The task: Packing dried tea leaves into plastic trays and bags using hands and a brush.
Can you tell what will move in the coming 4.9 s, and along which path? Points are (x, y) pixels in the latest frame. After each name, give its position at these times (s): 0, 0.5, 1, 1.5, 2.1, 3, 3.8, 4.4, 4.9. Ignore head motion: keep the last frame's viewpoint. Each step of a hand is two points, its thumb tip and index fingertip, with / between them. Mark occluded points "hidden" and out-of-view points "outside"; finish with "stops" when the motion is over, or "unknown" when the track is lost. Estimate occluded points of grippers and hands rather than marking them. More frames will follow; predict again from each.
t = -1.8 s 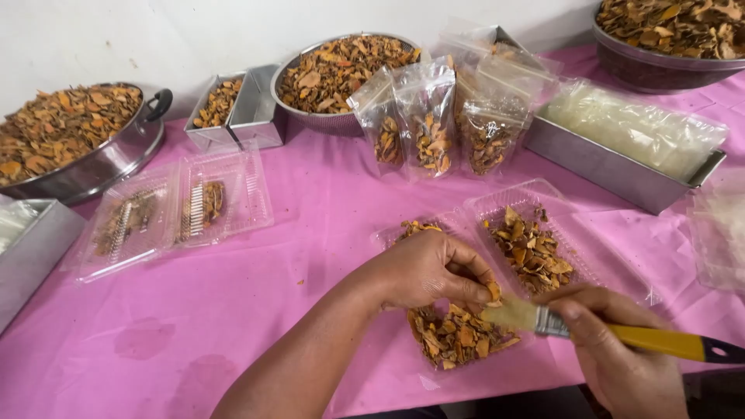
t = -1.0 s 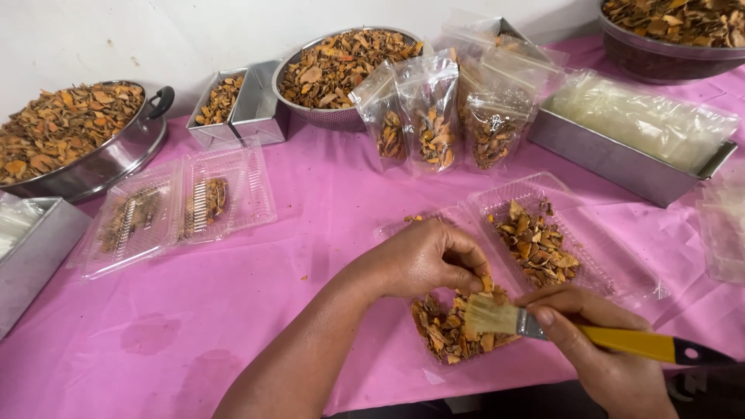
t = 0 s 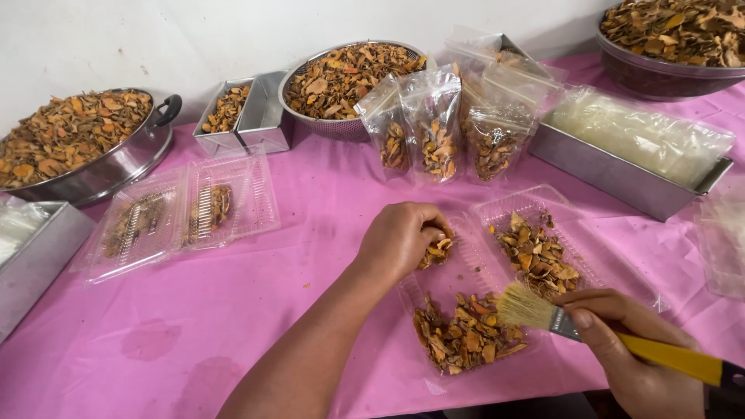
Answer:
yellow-handled brush: (619, 341) (625, 341) (643, 345) (636, 345) (608, 358) (594, 360) (624, 350) (622, 350) (629, 348)
pinch of dried orange-brown leaves: hidden hidden hidden (493, 310) (494, 290) (482, 271) (455, 229) hidden hidden
left hand: (443, 233)/(448, 233) (427, 250)/(456, 244) (470, 339)/(486, 333) (469, 302)/(463, 314) (490, 295)/(504, 271) (477, 283)/(500, 239) (453, 235)/(461, 205) (439, 247)/(456, 233) (483, 301)/(472, 313)
right hand: (577, 313)/(562, 309) (593, 312)/(580, 314) (616, 312)/(598, 316) (610, 313)/(594, 322) (563, 318)/(553, 317) (542, 334)/(536, 324) (575, 315)/(563, 314) (581, 314)/(570, 317) (596, 312)/(583, 312)

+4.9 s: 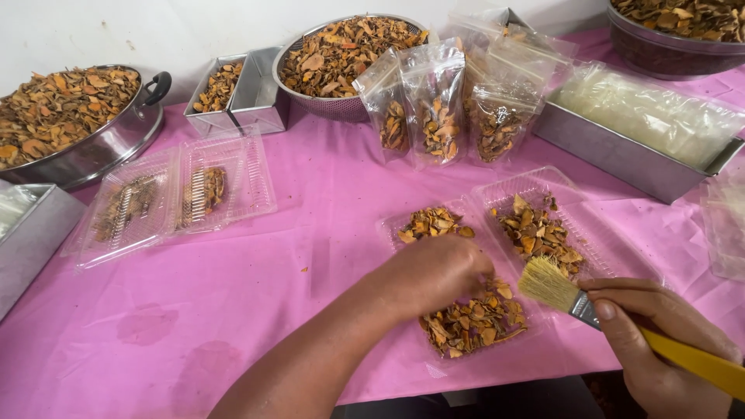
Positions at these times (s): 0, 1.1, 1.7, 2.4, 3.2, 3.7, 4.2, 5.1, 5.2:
yellow-handled brush: (636, 333) (635, 331) (617, 343) (615, 359) (586, 359) (640, 344) (627, 336) (655, 318) (663, 319)
pinch of dried orange-brown leaves: hidden hidden (487, 287) (493, 266) (499, 270) (501, 274) (497, 262) (477, 229) (466, 216)
left hand: (485, 285)/(474, 297) (459, 298)/(459, 311) (474, 294)/(482, 299) (484, 272)/(494, 265) (491, 278)/(498, 269) (494, 279)/(508, 269) (488, 268)/(500, 256) (472, 239)/(479, 226) (464, 225)/(466, 212)
right hand: (603, 296)/(589, 296) (601, 297)/(587, 295) (566, 310)/(556, 301) (568, 323)/(557, 323) (539, 340)/(526, 333) (594, 321)/(579, 318) (576, 306)/(559, 301) (620, 269)/(610, 268) (631, 276)/(618, 276)

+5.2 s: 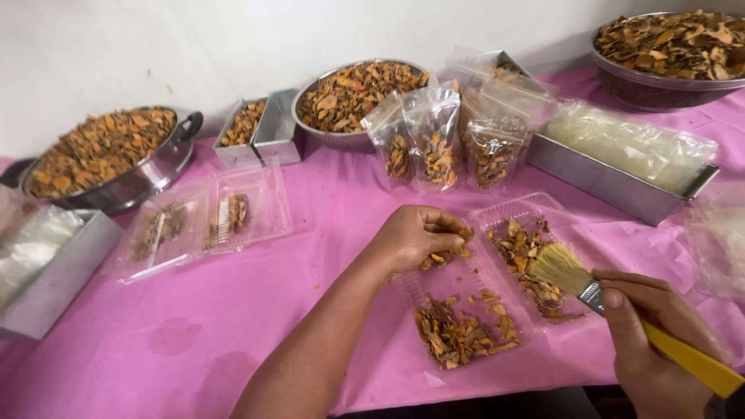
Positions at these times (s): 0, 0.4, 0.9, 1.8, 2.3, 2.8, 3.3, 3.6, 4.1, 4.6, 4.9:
yellow-handled brush: (643, 328) (685, 346) (684, 351) (657, 363) (572, 379) (569, 357) (585, 349) (585, 351) (567, 367) (602, 335) (596, 328)
pinch of dried orange-brown leaves: (464, 236) (444, 224) hidden hidden hidden hidden hidden hidden hidden hidden hidden
pinch of dried orange-brown leaves: hidden hidden hidden hidden (462, 313) (455, 303) (462, 296) (464, 290) (463, 285) (474, 287) (473, 282)
left hand: (462, 244)/(465, 233) (427, 235)/(439, 244) (458, 310)/(451, 324) (442, 324)/(467, 336) (462, 324)/(475, 318) (450, 307)/(466, 282) (459, 299)/(468, 278) (452, 286)/(455, 269) (463, 295)/(462, 271) (463, 287)/(456, 261) (463, 282)/(454, 261)
right hand: (612, 288)/(602, 289) (649, 295)/(640, 296) (652, 310)/(644, 310) (621, 319)/(615, 324) (523, 346)/(514, 345) (522, 321)/(519, 320) (536, 319)/(532, 312) (539, 316)/(531, 315) (515, 337)/(506, 332) (550, 311)/(543, 304) (540, 308)/(530, 305)

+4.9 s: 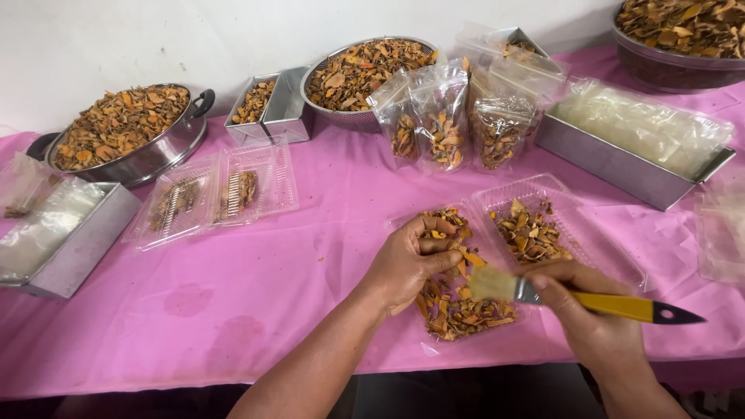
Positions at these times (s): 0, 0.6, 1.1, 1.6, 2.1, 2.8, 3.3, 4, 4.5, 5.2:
yellow-handled brush: (587, 301) (578, 310) (545, 339) (607, 310) (623, 319) (623, 323) (619, 325) (612, 336) (581, 332) (602, 310)
pinch of dried orange-brown leaves: (469, 256) (476, 265) (471, 254) (454, 223) (420, 215) hidden hidden hidden hidden hidden
pinch of dried orange-brown leaves: hidden hidden hidden hidden hidden hidden hidden (475, 274) (466, 281) (436, 228)
left hand: (459, 255)/(452, 235) (464, 262)/(465, 234) (460, 254)/(457, 220) (444, 223)/(444, 202) (404, 225)/(419, 228) (422, 296)/(434, 307) (463, 311)/(462, 317) (456, 294)/(467, 297) (466, 293)/(477, 244) (433, 241)/(442, 202)
right hand: (533, 281)/(524, 279) (529, 272)/(526, 265) (492, 305)/(487, 300) (566, 264)/(564, 267) (580, 273)/(578, 281) (580, 280)/(577, 284) (578, 281)/(576, 287) (568, 291)/(565, 294) (536, 292)/(531, 294) (557, 276)/(554, 274)

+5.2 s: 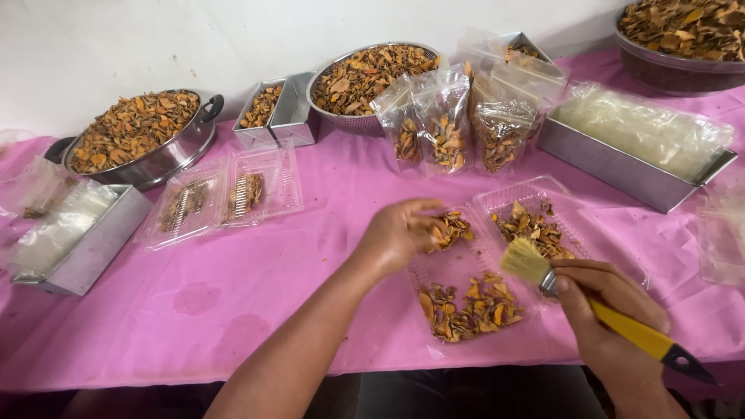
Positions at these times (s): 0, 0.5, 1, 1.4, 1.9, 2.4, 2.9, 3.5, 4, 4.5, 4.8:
yellow-handled brush: (602, 312) (624, 323) (616, 323) (599, 318) (588, 315) (611, 336) (599, 353) (578, 359) (590, 338) (572, 337) (591, 324)
pinch of dried orange-brown leaves: hidden hidden hidden hidden hidden (481, 285) (478, 295) (472, 264) (470, 275) (468, 275) (474, 278)
left hand: (435, 243)/(444, 205) (401, 232)/(448, 210) (473, 301)/(489, 291) (504, 312)/(500, 296) (480, 317)/(497, 319) (464, 292)/(476, 307) (472, 311)/(491, 279) (472, 280)/(475, 243) (472, 292)/(474, 244) (471, 289)/(470, 238) (477, 296)/(473, 238)
right hand: (557, 278)/(554, 276) (578, 282)/(574, 286) (571, 283)/(569, 288) (554, 281)/(551, 281) (549, 279)/(546, 282) (571, 295)/(563, 297) (549, 319)/(539, 315) (525, 325)/(514, 320) (536, 311)/(529, 309) (525, 317)/(515, 315) (541, 294)/(536, 291)

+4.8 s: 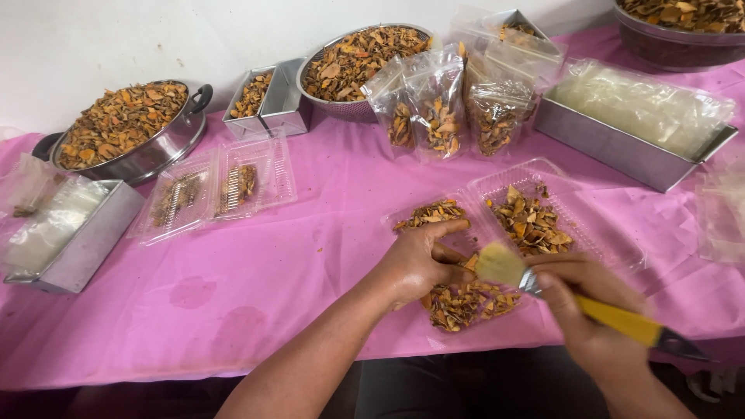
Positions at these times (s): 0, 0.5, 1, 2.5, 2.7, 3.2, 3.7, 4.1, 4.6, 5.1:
yellow-handled brush: (588, 306) (598, 301) (603, 311) (577, 305) (576, 304) (576, 305) (575, 308) (577, 308) (580, 311) (611, 322)
pinch of dried orange-brown leaves: (470, 263) (459, 224) hidden hidden hidden hidden hidden hidden hidden hidden
left hand: (474, 281)/(469, 223) (466, 233)/(455, 188) (429, 212)/(446, 217) (461, 285)/(473, 293) (485, 297)/(497, 288) (489, 309)/(495, 309) (478, 315)/(471, 322) (457, 329)/(464, 320) (452, 315)/(448, 318) (455, 290)/(464, 301)
right hand: (537, 278)/(532, 275) (557, 260)/(554, 260) (558, 269)/(557, 274) (539, 269)/(535, 271) (540, 267)/(538, 268) (539, 269)/(537, 271) (538, 270)/(536, 271) (541, 269)/(537, 274) (540, 271)/(537, 273) (563, 276)/(559, 280)

